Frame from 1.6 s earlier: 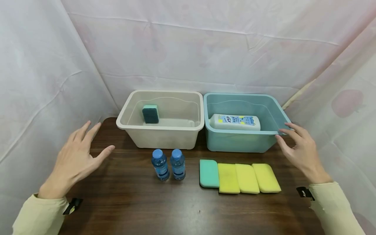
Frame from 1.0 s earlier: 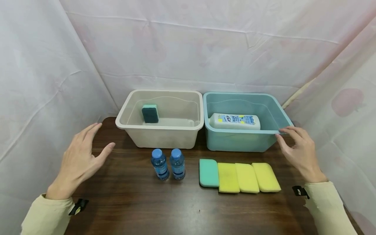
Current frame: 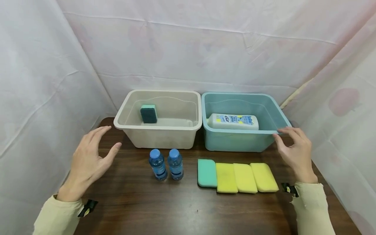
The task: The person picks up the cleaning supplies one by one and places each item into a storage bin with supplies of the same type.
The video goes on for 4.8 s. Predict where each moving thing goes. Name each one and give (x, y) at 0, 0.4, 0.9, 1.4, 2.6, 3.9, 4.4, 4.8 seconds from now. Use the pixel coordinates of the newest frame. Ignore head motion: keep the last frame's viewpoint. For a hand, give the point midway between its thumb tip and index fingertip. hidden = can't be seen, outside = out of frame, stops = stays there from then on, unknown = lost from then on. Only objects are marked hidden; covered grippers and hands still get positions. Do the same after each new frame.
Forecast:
left hand: (112, 136) (119, 138) (130, 139) (135, 141) (155, 148) (177, 156) stops

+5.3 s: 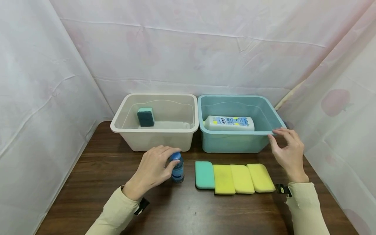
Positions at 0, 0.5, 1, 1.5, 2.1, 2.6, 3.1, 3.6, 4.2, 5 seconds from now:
small blue bottle with blue cap: (177, 168) (176, 166) (177, 164) (178, 161) (181, 158) (181, 157) (183, 156) (185, 154) (187, 152) (192, 149)
left hand: (179, 157) (178, 155) (178, 152) (179, 149) (183, 145) (183, 144) (185, 141) (188, 139) (190, 137) (196, 133)

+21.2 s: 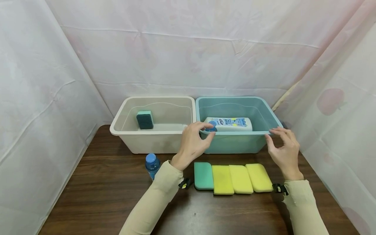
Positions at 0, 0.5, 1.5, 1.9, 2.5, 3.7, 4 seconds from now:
left hand: (214, 131) (211, 135) (208, 143) (207, 148) (202, 153) (183, 152) (178, 152)

